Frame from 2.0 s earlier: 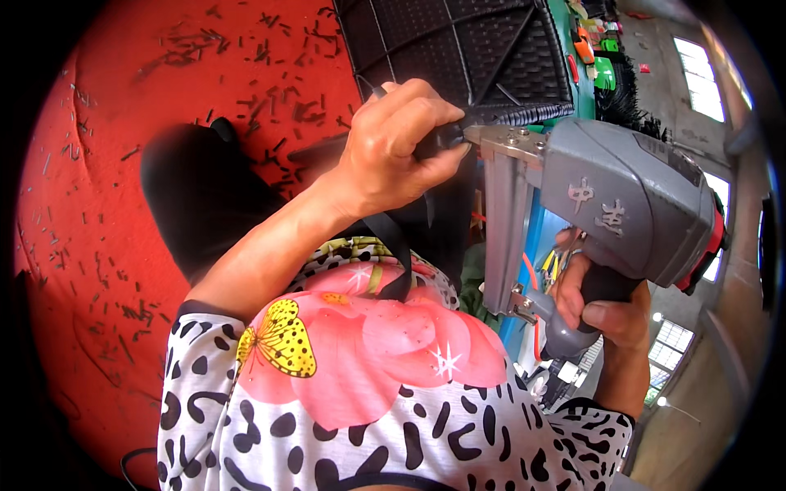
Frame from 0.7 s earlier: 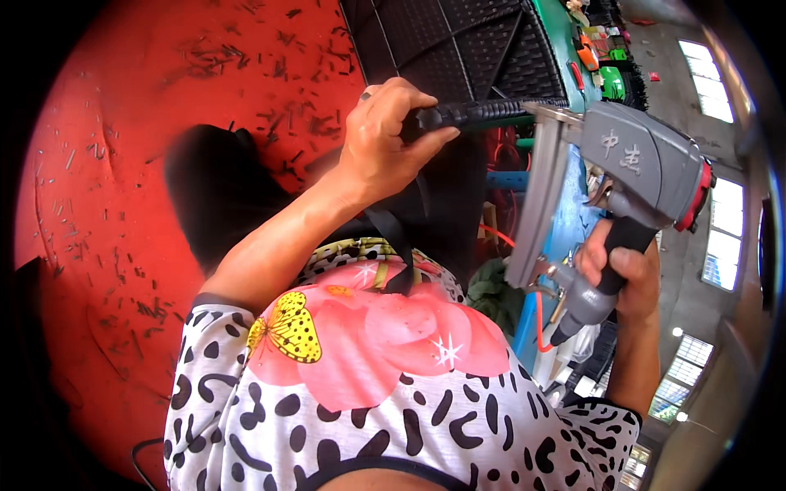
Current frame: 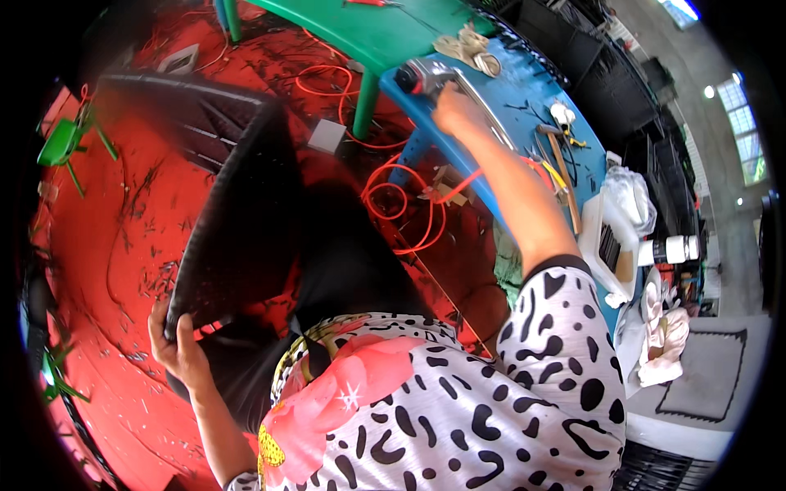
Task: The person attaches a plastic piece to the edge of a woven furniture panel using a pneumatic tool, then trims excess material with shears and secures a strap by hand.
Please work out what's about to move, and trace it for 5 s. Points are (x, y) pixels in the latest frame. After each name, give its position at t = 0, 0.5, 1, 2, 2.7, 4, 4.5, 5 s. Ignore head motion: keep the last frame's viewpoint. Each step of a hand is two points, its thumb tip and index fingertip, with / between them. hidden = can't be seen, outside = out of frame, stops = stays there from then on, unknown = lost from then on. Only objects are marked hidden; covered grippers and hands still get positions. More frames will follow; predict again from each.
grey pneumatic staple gun: (440, 88) (387, 118) stops
black woven furniture panel: (227, 190) (232, 194) (237, 189) (185, 225) (158, 235) (196, 224) (191, 187) (152, 234)
yellow-handled shears: (550, 176) (550, 176) (548, 184) (339, 285) (145, 303) (374, 293) stops
black plastic rattan strip: hidden hidden hidden (168, 282) (140, 333) (137, 288) (131, 281) (180, 246)
left hand: (180, 313)/(167, 299) (159, 325)/(148, 307) (173, 310)/(163, 296) (189, 310)/(145, 271) (198, 323)/(147, 286) (185, 304)/(168, 291) (181, 302)/(177, 292) (182, 289)/(162, 280)
right hand: (444, 102)/(453, 89) (526, 139)/(547, 127) (530, 165)/(549, 164) (390, 241)/(361, 255) (236, 232)/(197, 209) (539, 127)/(554, 116) (139, 282)/(141, 260) (177, 259)/(173, 248)

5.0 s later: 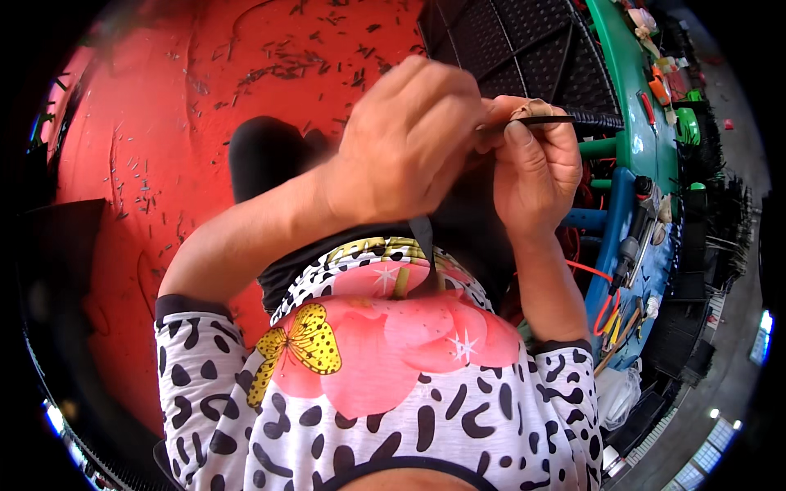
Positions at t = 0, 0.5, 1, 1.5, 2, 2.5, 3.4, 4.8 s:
black woven furniture panel: (522, 80) (506, 85) (523, 96) (524, 104) (512, 95) (480, 93) (481, 146) (498, 170)
black plastic rattan strip: (528, 120) (533, 133) (541, 151) (556, 156) (570, 101) hidden hidden (543, 200)
left hand: (456, 124)/(481, 107) (438, 118)/(458, 93) (465, 120)/(480, 99) (459, 113)/(472, 97) (475, 107)/(464, 105) (469, 118)/(460, 108) (461, 106)/(461, 92) (542, 328)/(522, 312)
right hand: (511, 120)/(513, 107) (526, 136)/(522, 130) (521, 156)/(525, 140) (545, 153)/(541, 153) (575, 124)/(564, 110) (502, 18)/(502, 27) (518, 71)/(505, 96) (526, 202)/(537, 213)

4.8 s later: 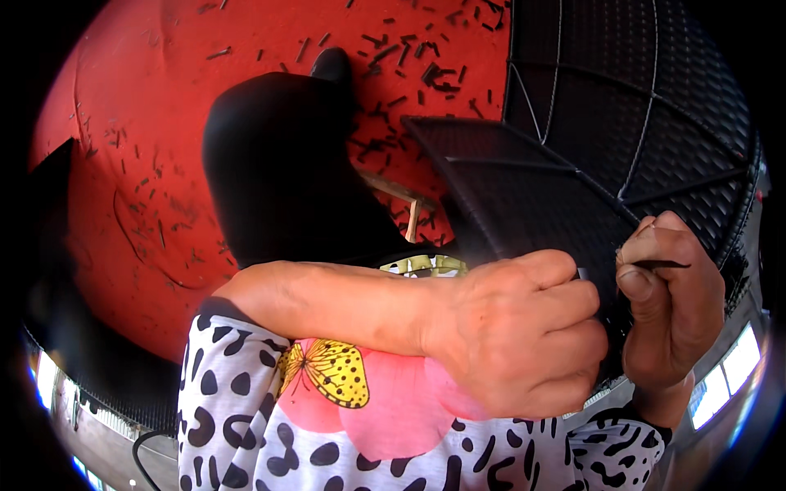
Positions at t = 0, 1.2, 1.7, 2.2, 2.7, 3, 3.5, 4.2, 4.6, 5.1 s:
black woven furniture panel: (583, 172) (644, 167) (632, 150) (637, 146) (629, 149) (628, 162) (635, 183) (641, 180) (674, 140) (654, 107)
black plastic rattan strip: (645, 264) (557, 48) (558, 61) (560, 64) (553, 61) (546, 83) hidden hidden hidden hidden
left hand: (580, 376)/(565, 353) (551, 159)/(607, 151) (529, 120)/(587, 106) (522, 143)/(585, 121) (517, 141)/(580, 118) (523, 147)/(587, 139) (539, 160)/(592, 163) (539, 163)/(591, 158) (536, 150)/(587, 134) (551, 152)/(597, 135)
right hand: (627, 257)/(630, 271) (573, 28)/outside (560, 53)/(546, 39) (550, 60)/(525, 54) (534, 68)/(508, 54) (515, 97)/(497, 90) (531, 148)/(505, 147) (552, 143)/(508, 99) (591, 100)/(570, 55) (579, 192)/(613, 205)

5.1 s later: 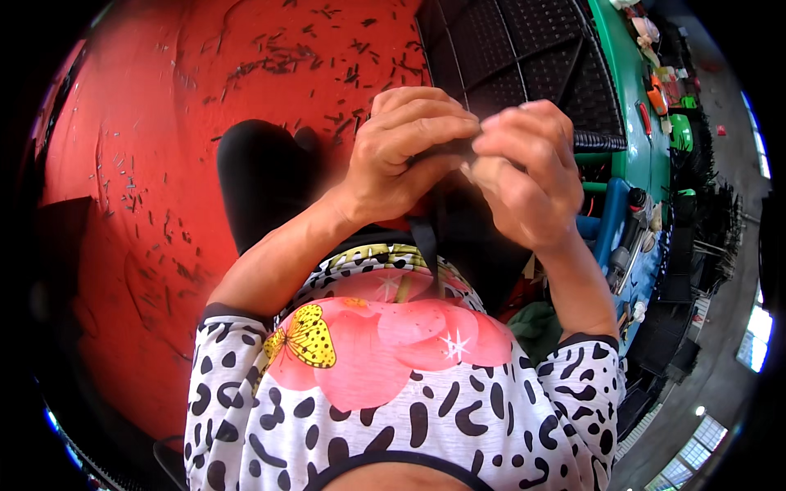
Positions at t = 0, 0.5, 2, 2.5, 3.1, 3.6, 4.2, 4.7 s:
grey pneumatic staple gun: hidden hidden (627, 232) (627, 232) (618, 205) (606, 190) (453, 195) (448, 197)
black woven furniture panel: (516, 86) (507, 102) (532, 123) (535, 110) (542, 100) (484, 103) (485, 94) (480, 94)
black plastic rattan strip: hidden (365, 142) (452, 79) (514, 28) (518, 34) (427, 31) hidden hidden
left hand: (454, 156)/(473, 127) (456, 165)/(480, 128) (458, 96)/(438, 97) (519, 52)/(491, 54) (522, 46)/(490, 53) (425, 49)/(395, 62) (425, 55)/(402, 77) (424, 54)/(396, 77)
right hand: (466, 170)/(489, 165) (470, 221)/(490, 224) (468, 135)/(479, 127) (519, 149)/(549, 131) (598, 202)/(611, 210) (573, 224)/(622, 195) (487, 222)/(493, 169) (492, 215)/(485, 167)

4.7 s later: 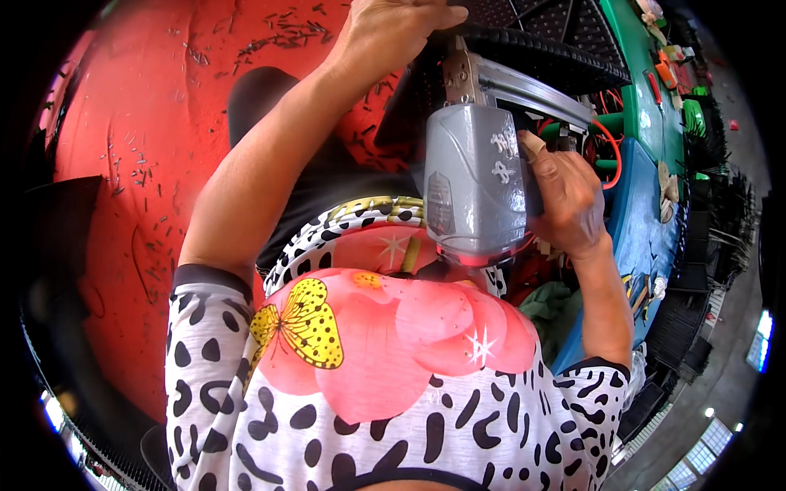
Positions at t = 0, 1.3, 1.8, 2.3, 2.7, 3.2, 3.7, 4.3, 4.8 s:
grey pneumatic staple gun: (485, 157) (514, 174) (504, 169) (479, 169) (478, 169) (457, 144) (444, 142) (454, 154) (463, 144)
black woven furniture panel: (516, 52) (516, 58) (520, 52) (518, 55) (517, 58) (503, 50) (494, 57) (499, 65) (499, 61)
right hand: (526, 184)/(524, 126) (564, 200)/(547, 143) (543, 190)/(542, 143) (501, 199)/(509, 145) (484, 202)/(499, 145) (418, 200)/(445, 141) (387, 208)/(405, 177) (396, 222)/(412, 184) (404, 188)/(417, 160)

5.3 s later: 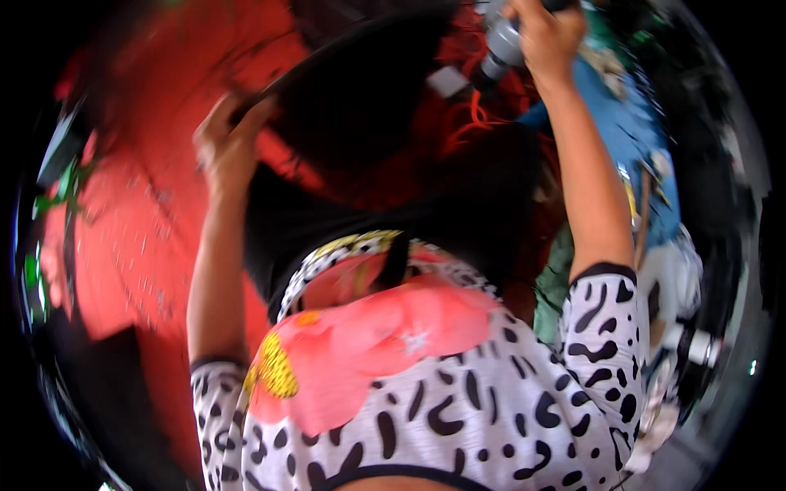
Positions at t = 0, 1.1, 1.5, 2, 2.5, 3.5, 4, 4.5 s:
grey pneumatic staple gun: (510, 31) (603, 80) stops
black woven furniture panel: (356, 80) (369, 68) (366, 58) (339, 56) (315, 53) (308, 54) stops
yellow-handled shears: (629, 194) (629, 194) (620, 187) (612, 99) (304, 78) (279, 85) (284, 87) (602, 111)
black plastic rattan strip: hidden (185, 143) (201, 128) (228, 127) (263, 127) (282, 125) (305, 133) hidden
left hand: (268, 92)/(261, 91) (217, 141)/(216, 127) (231, 125)/(227, 111) (291, 121)/(272, 85) (293, 142)/(292, 104) (294, 141)/(291, 110) (312, 148)/(301, 120) (336, 231)/(328, 223)
right hand: outside (613, 107)/(636, 106) (603, 184)/(627, 188) (605, 114)/(617, 87) (385, 79)/(353, 42) (353, 61)/(338, 41) (351, 73)/(336, 51) (594, 120)/(613, 102)

